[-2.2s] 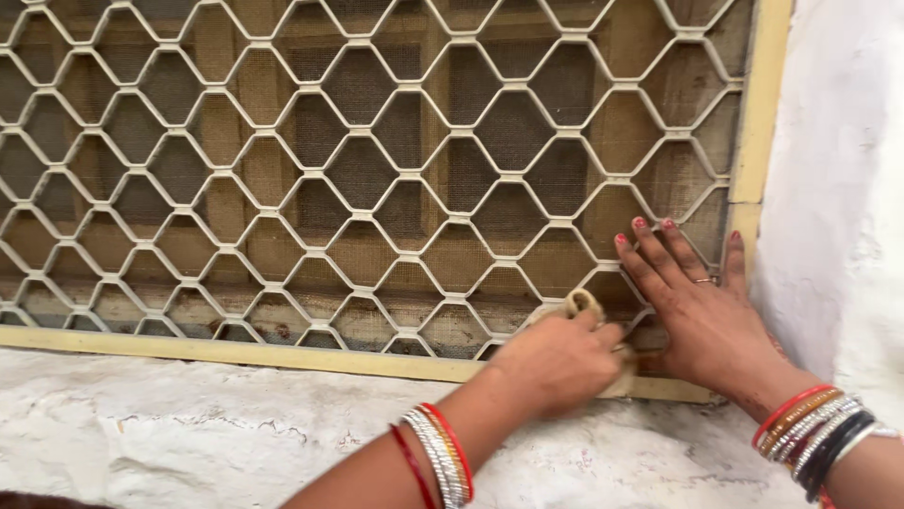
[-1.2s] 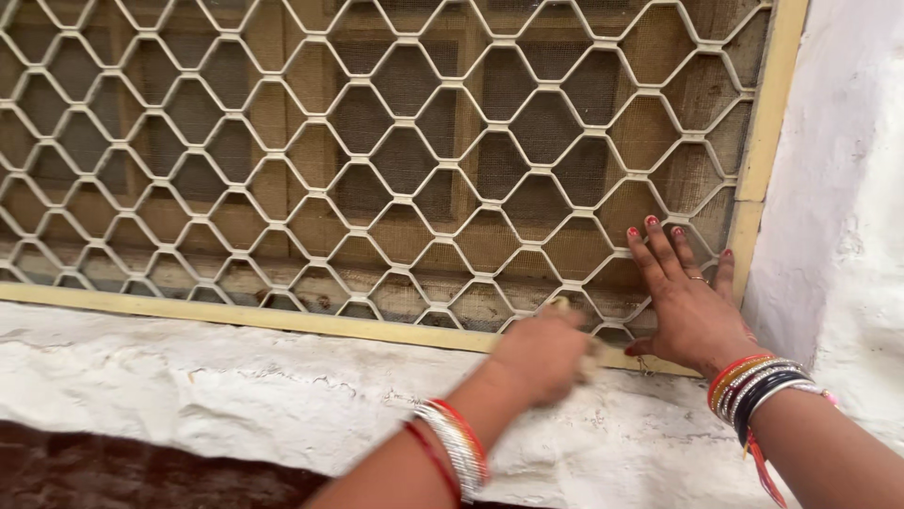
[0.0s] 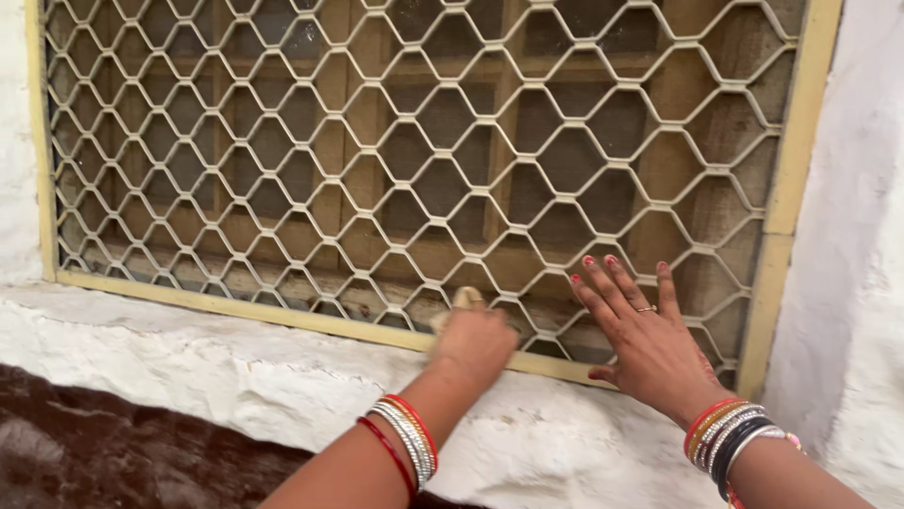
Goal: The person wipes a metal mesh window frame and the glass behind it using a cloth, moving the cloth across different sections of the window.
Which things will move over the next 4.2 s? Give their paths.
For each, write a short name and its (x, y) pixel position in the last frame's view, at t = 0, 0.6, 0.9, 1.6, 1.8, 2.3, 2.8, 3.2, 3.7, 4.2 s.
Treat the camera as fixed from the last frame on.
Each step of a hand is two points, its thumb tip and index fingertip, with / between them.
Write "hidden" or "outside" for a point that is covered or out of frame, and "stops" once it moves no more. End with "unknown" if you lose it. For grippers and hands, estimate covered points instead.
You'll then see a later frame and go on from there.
beige cleaning cloth: (462, 311) (364, 302) (445, 316) (378, 301) (413, 298) (425, 310) (410, 315) (360, 310) (320, 310) (338, 314)
left hand: (496, 358)/(494, 343) (395, 335)/(385, 330) (473, 346)/(475, 343) (403, 329)/(402, 331) (438, 328)/(437, 323) (425, 325)/(423, 324) (405, 329)/(414, 326) (362, 339)/(363, 325) (319, 316)/(328, 311) (343, 324)/(343, 320)
right hand: (593, 381)/(573, 277) (497, 368)/(478, 268) (494, 363)/(475, 269) (444, 353)/(422, 249) (434, 316)/(400, 236) (437, 355)/(420, 249) (442, 350)/(419, 248) (434, 357)/(417, 250) (375, 341)/(334, 238) (382, 343)/(359, 256)

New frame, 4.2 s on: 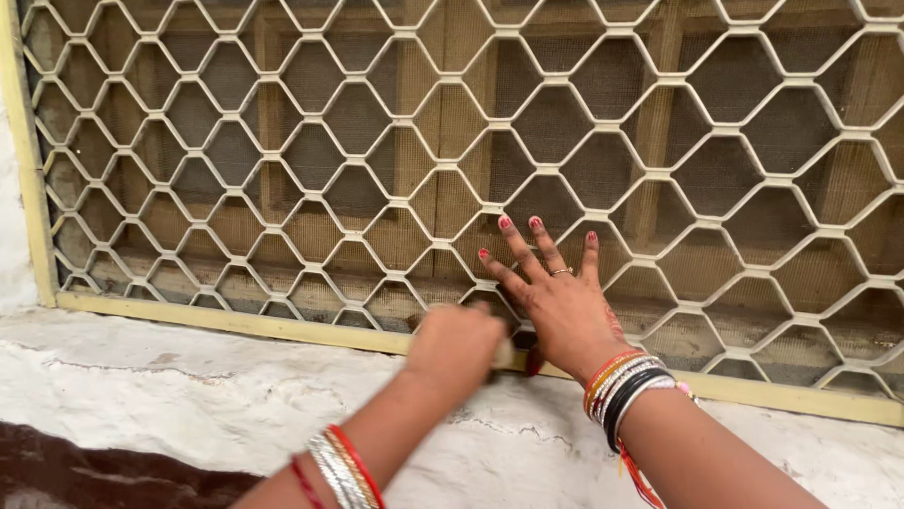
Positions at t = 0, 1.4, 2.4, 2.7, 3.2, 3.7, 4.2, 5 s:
beige cleaning cloth: (475, 338) (386, 324) (410, 331) (404, 331) (351, 316) (366, 329) (358, 327) (354, 328)
left hand: (483, 351)/(481, 345) (410, 342)/(411, 339) (406, 345)/(410, 340) (405, 343)/(409, 338) (354, 338)/(363, 326) (358, 331)/(371, 328) (355, 329)/(368, 324) (343, 333)/(354, 327)
right hand: (539, 373)/(496, 264) (510, 375)/(478, 261) (452, 350)/(406, 255) (451, 349)/(407, 257) (447, 353)/(397, 255) (442, 361)/(395, 255) (445, 353)/(397, 258) (409, 369)/(388, 253)

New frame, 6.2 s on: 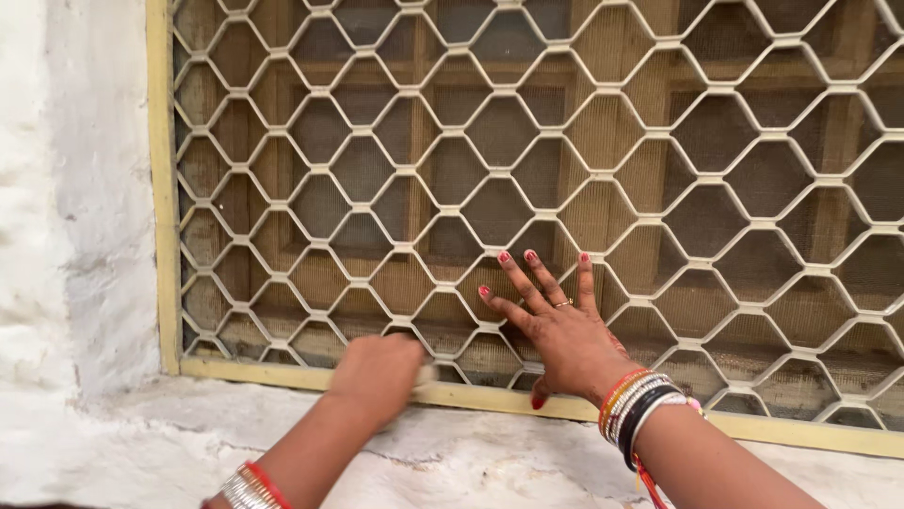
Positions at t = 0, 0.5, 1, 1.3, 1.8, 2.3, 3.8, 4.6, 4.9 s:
beige cleaning cloth: (410, 369) (366, 361) (376, 370) (374, 370) (377, 372) (330, 368) (264, 353) (250, 356) (352, 370)
left hand: (398, 376)/(405, 372) (387, 366)/(384, 373) (373, 375)/(377, 378) (364, 373)/(371, 373) (376, 389)/(386, 376) (333, 400)/(339, 367) (254, 364)/(275, 355) (260, 360)/(258, 361) (352, 387)/(357, 379)
right hand: (543, 410)/(490, 297) (422, 385)/(366, 275) (431, 404)/(380, 291) (430, 406)/(377, 295) (428, 406)/(380, 296) (428, 404)/(379, 296) (427, 403)/(376, 297) (432, 391)/(377, 295) (431, 384)/(371, 292)

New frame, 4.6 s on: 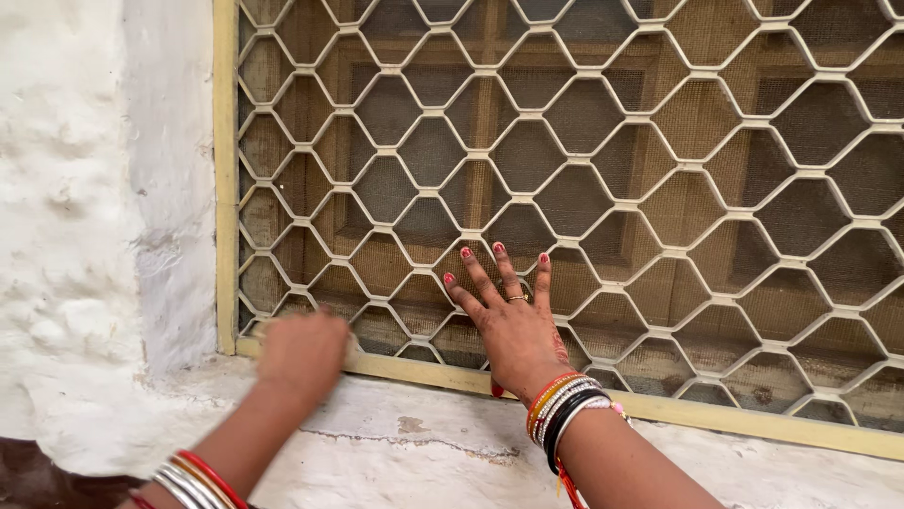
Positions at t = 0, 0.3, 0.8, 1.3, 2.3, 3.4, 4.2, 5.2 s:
beige cleaning cloth: (316, 339) (423, 359) (486, 338) (599, 315) (725, 329) (772, 385) (775, 350) (832, 327)
left hand: (326, 344)/(324, 345) (423, 376)/(427, 368) (492, 342)/(483, 306) (625, 350)/(584, 287) (688, 347)/(683, 260) (681, 371)/(663, 284) (683, 362)/(662, 287) (699, 362)/(660, 294)
right hand: (506, 384)/(450, 283) (505, 376)/(445, 280) (486, 374)/(486, 262) (625, 368)/(596, 304) (748, 344)/(716, 320) (810, 405)/(752, 369) (808, 392)/(755, 341) (891, 370)/(826, 319)

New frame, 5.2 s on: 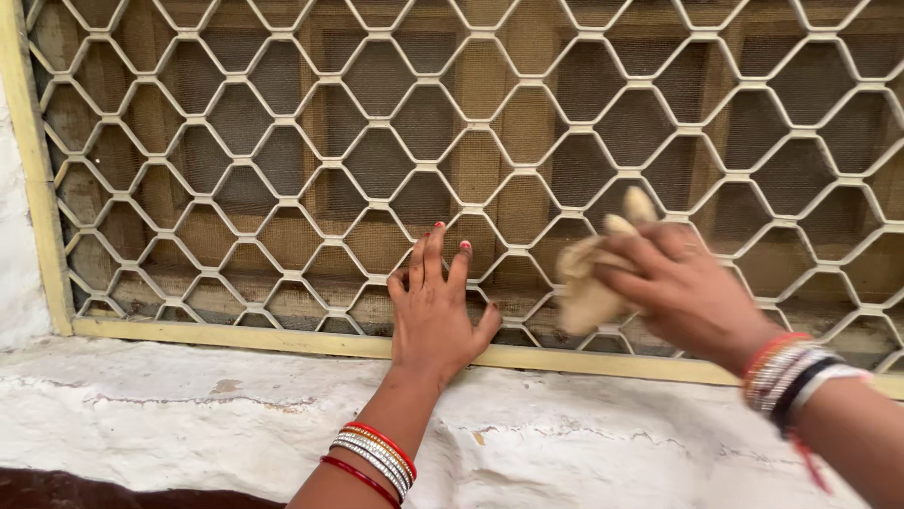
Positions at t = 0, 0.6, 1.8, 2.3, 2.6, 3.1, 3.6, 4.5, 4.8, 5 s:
beige cleaning cloth: (599, 269) (631, 301) (605, 311) (743, 288) (708, 271) (788, 295) (730, 306) (756, 296) (827, 313) (831, 262)
left hand: (490, 308)/(460, 249) (578, 310)/(560, 249) (557, 324)/(561, 253) (608, 307)/(599, 243) (670, 304)/(659, 237) (673, 301)/(664, 239) (672, 302)/(665, 243) (675, 302)/(665, 242) (674, 304)/(662, 243) (766, 315)/(769, 240)
right hand: (641, 303)/(592, 262) (658, 339)/(622, 316) (629, 348)/(598, 333) (769, 326)/(717, 296) (722, 309)/(689, 286) (816, 334)/(770, 294) (749, 352)/(704, 333) (783, 341)/(724, 314) (870, 361)/(805, 333) (860, 304)/(817, 268)

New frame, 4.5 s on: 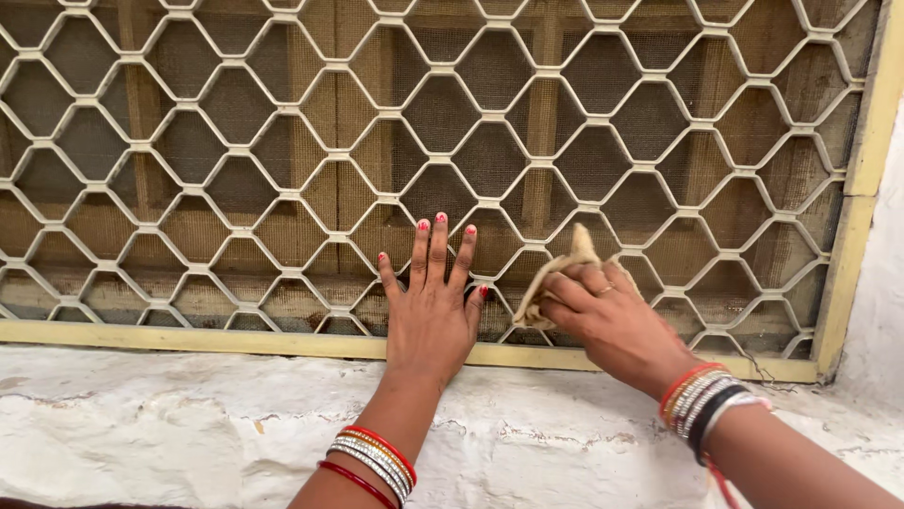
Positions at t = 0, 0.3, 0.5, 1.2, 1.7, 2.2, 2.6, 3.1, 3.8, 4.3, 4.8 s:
beige cleaning cloth: (564, 280) (629, 295) (618, 244) (645, 250) (627, 309) (623, 259) (669, 203) (673, 285) (736, 273) (677, 305) (477, 246)
left hand: (485, 287)/(471, 227) (485, 288)/(470, 228) (562, 297)/(559, 223) (590, 317)/(568, 232) (586, 322)/(569, 236) (579, 316)/(567, 244) (574, 313)/(570, 247) (583, 301)/(586, 239) (668, 342)/(665, 267) (651, 361)/(678, 265) (459, 253)/(486, 221)
right hand: (583, 323)/(537, 298) (659, 340)/(612, 315) (643, 284)/(604, 250) (657, 284)/(628, 251) (631, 354)/(612, 314) (618, 298)/(606, 255) (666, 245)/(658, 201) (682, 321)/(654, 278) (754, 299)/(775, 255) (660, 336)/(689, 298) (520, 283)/(552, 172)

